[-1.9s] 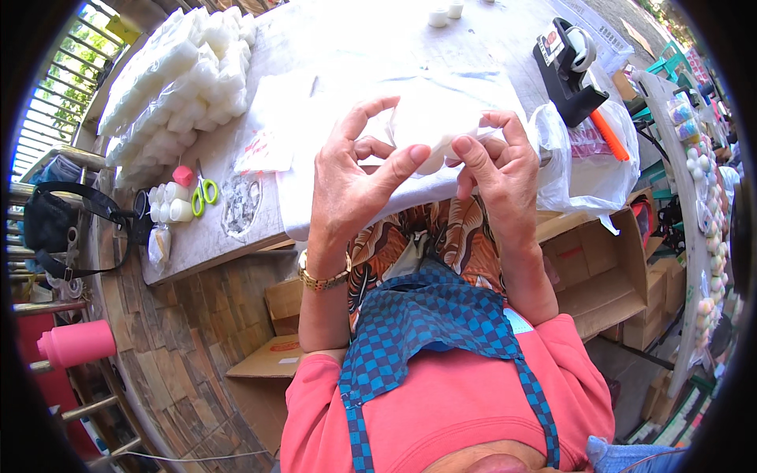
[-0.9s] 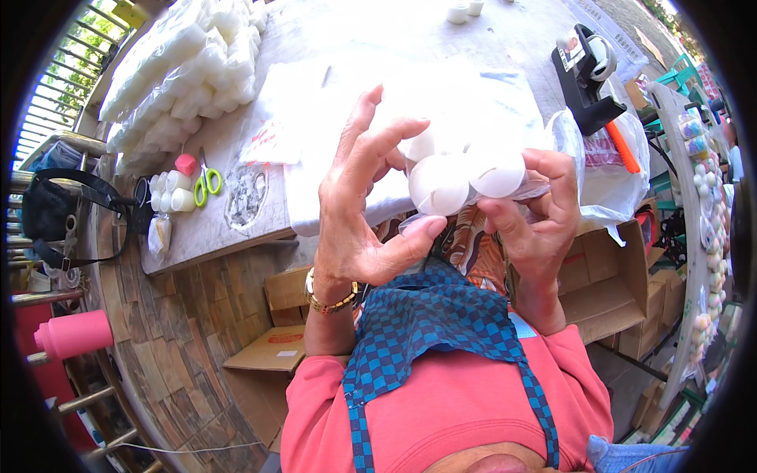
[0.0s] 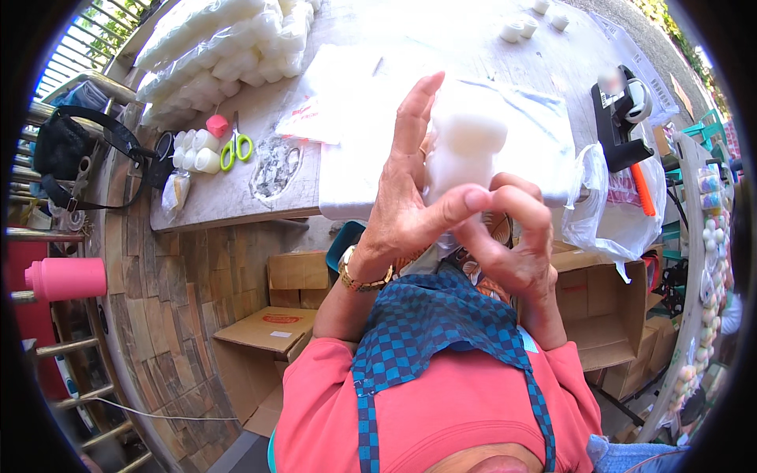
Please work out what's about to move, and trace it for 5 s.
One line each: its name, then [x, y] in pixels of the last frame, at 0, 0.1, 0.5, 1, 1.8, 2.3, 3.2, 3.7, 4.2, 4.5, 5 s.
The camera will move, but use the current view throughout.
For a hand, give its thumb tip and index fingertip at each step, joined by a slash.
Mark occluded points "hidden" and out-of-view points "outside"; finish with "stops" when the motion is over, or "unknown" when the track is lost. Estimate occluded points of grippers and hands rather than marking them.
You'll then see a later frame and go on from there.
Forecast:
clear plastic candle bag: [464, 160] [442, 181] [432, 226] [439, 250] [434, 277] [432, 300] [415, 275] [437, 282] [405, 180] [429, 137] [415, 151]
thin clear plastic strip: hidden hidden hidden hidden hidden hidden [470, 253] [544, 234] [614, 206] hidden hidden
left hand: [492, 196]/[437, 80] [466, 193]/[435, 94] [410, 289]/[450, 172] [427, 284]/[454, 187] [430, 292]/[456, 230] [427, 310]/[448, 256] [408, 284]/[420, 239] [400, 313]/[432, 246] [403, 212]/[436, 162] [428, 156]/[474, 135] [462, 180]/[467, 116]
right hand: [459, 223]/[457, 224] [454, 242]/[448, 236] [475, 232]/[469, 206] [469, 256]/[480, 237] [459, 301]/[493, 276] [464, 315]/[482, 295] [470, 340]/[498, 335] [490, 251]/[490, 247] [623, 208]/[628, 203] [584, 222]/[593, 218] [607, 224]/[601, 206]

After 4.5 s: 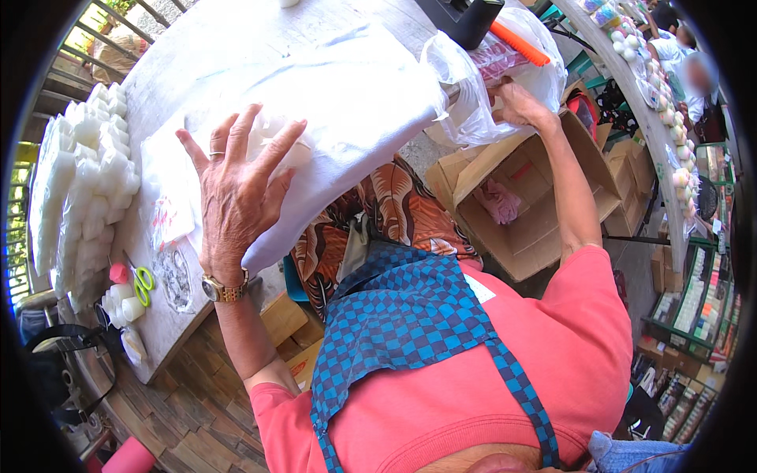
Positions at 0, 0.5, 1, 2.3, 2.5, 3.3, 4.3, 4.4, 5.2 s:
clear plastic candle bag: [274, 148] [271, 169] [271, 169] [298, 161] [301, 155] [311, 116] [294, 97] stops
white votive candle: hidden hidden hidden hidden hidden hidden [256, 73] [257, 79] [270, 87]
left hand: [277, 171]/[298, 124] [306, 179]/[273, 115] [273, 211]/[216, 161] [233, 199]/[216, 187] [221, 165]/[221, 161] [245, 72]/[236, 66] [213, 103]/[219, 86] [217, 102]/[228, 91] [208, 92]/[215, 91]
right hand: [487, 114]/[494, 104] [510, 102]/[493, 89] [539, 76]/[531, 67] [346, 128]/[330, 93] [347, 129]/[332, 97] [277, 88]/[270, 76] [251, 40]/[257, 46] [244, 44]/[249, 51] [244, 58]/[250, 49]

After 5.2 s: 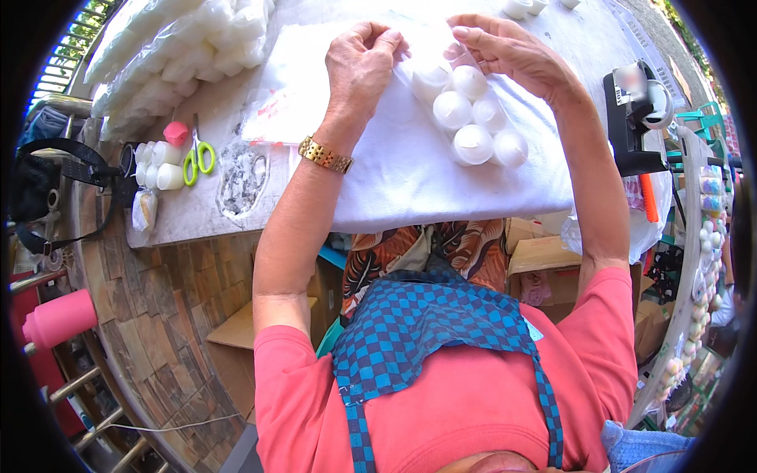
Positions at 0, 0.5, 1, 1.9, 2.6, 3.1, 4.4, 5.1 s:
clear plastic candle bag: [461, 101] [433, 87] [448, 91] [437, 87] [415, 82] [399, 80] stops
orange utility knife: [648, 197] [648, 197] [648, 197] [648, 197] [648, 197] [648, 197] [525, 290] [509, 280]
white votive candle: [468, 82] [453, 91] [468, 98] [450, 81] [543, 75] [416, 205] [423, 248] [412, 245]
white votive candle: [451, 109] [445, 115] [439, 123] stops
left hand: [398, 33]/[402, 36] [402, 27]/[416, 27] [430, 62]/[432, 64] [418, 59]/[417, 68] [450, 53]/[445, 11] [445, 233]/[430, 170] [453, 274]/[446, 218] [418, 256]/[414, 214]
right hand: [458, 33]/[452, 22] [495, 81]/[479, 80] [472, 56]/[456, 49] [451, 97]/[460, 69] [533, 91]/[545, 58] [678, 194]/[674, 186] [516, 309]/[532, 259] [502, 297]/[512, 252]

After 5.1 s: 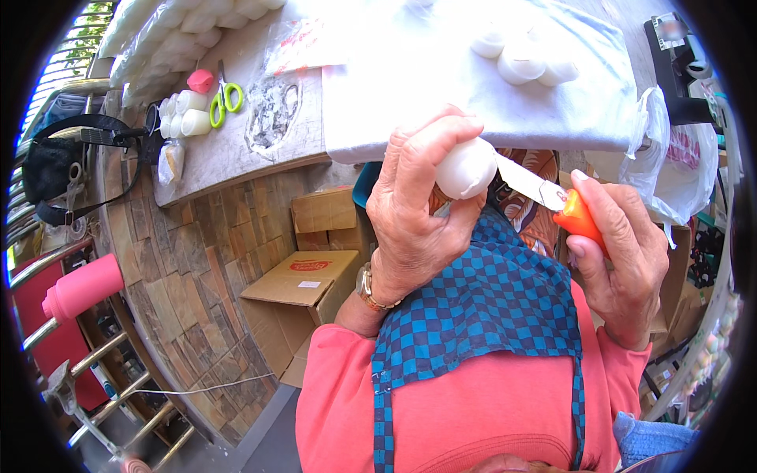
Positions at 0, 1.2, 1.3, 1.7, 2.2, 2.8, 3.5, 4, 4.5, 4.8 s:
clear plastic candle bag: [438, 3] [438, 3] [438, 3] [438, 3] [438, 3] [433, 17] [391, 41] [373, 55] [375, 60] [386, 52]
orange utility knife: [574, 213] [583, 203] [620, 173] [607, 72] [616, 94] stops
white votive candle: [465, 167] [453, 169] [452, 166] [526, 170] [576, 114] [505, 97] [509, 100] [468, 111] [432, 86] [412, 46]
left hand: [472, 180]/[469, 119] [492, 197]/[469, 120] [494, 198]/[469, 118] [526, 192]/[518, 77] [519, 134]/[540, 46] [451, 42]/[458, 7] [359, 62]/[372, 49] [368, 90]/[348, 51] [405, 81]/[396, 64] [425, 89]/[420, 65]
right hand: [568, 230]/[581, 173] [576, 217]/[595, 164] [608, 175]/[624, 133] [611, 84]/[624, 61] [574, 140]/[579, 87] [499, 119]/[491, 83] [510, 122]/[507, 79] [469, 133]/[474, 90] [438, 100]/[431, 70] [431, 49]/[427, 20]

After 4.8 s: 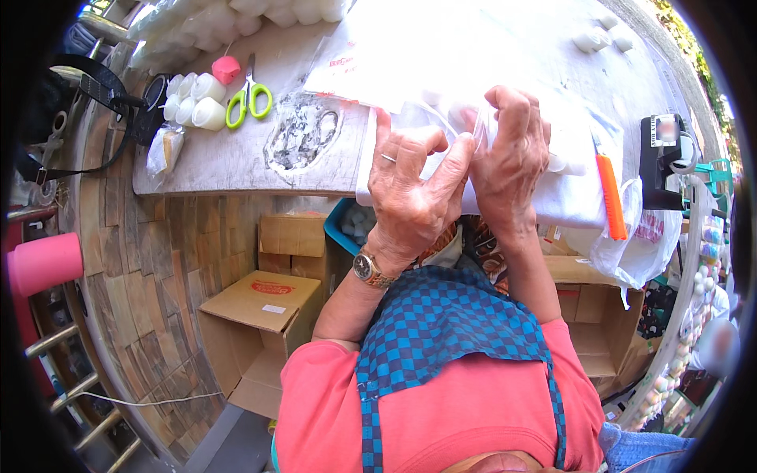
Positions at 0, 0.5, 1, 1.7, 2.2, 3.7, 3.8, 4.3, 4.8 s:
clear plastic candle bag: [444, 116] [454, 119] [447, 120] [443, 120] [457, 119] [457, 111] [455, 109] [455, 109] [453, 94]
white votive candle: hidden [536, 155] [489, 154] [446, 100] [446, 100] [446, 100] [446, 100] [446, 100] hidden
white votive candle: [518, 126] [518, 126] hidden hidden [500, 66] hidden hidden hidden hidden
left hand: [460, 156]/[468, 136] [461, 157]/[465, 141] [464, 157]/[466, 143] [462, 164]/[467, 150] [459, 159]/[466, 143] [472, 158]/[485, 136] [473, 161]/[484, 140] [479, 158]/[484, 136] [477, 151]/[492, 125]
right hand: [472, 120]/[484, 97] [526, 176]/[535, 143] [481, 175]/[500, 165] [481, 139]/[481, 108] [508, 62]/[509, 31] [549, 143]/[560, 113] [545, 152]/[555, 124] [485, 153]/[501, 137] [555, 167]/[577, 145]

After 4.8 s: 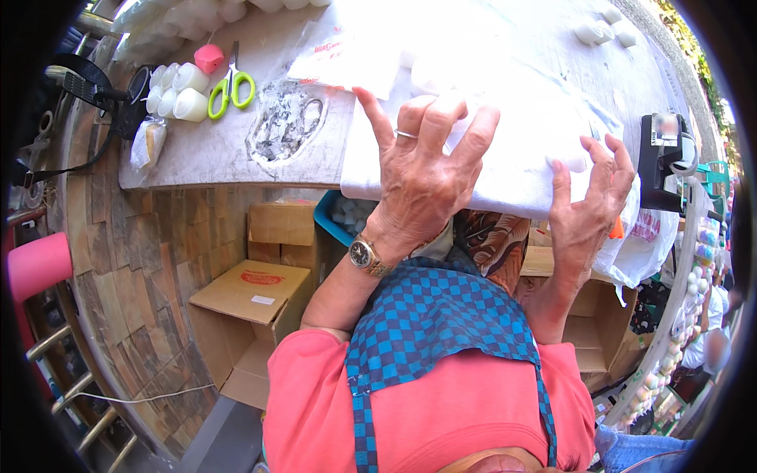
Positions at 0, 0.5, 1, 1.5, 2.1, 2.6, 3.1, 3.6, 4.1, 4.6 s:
clear plastic candle bag: [447, 80] [473, 89] [459, 83] [487, 113] [497, 131] [495, 123] [474, 123] [478, 122] [479, 118] [548, 156]
white votive candle: [568, 157] [504, 141] hidden hidden hidden hidden hidden hidden hidden hidden
left hand: [471, 142]/[488, 115] [485, 119]/[495, 101] [506, 160]/[514, 134] [502, 189]/[523, 162] [500, 165]/[514, 122] [505, 162]/[525, 120] [454, 166]/[440, 155] [453, 161]/[440, 159] [462, 146]/[447, 148] [534, 231]/[513, 171]
right hand: [552, 161]/[577, 140] [491, 159]/[511, 137] [496, 130]/[517, 105] [518, 179]/[529, 146] [520, 160]/[529, 155] [515, 170]/[521, 175] [478, 162]/[486, 128] [484, 152]/[509, 119] [502, 153]/[510, 153] [578, 121]/[569, 150]

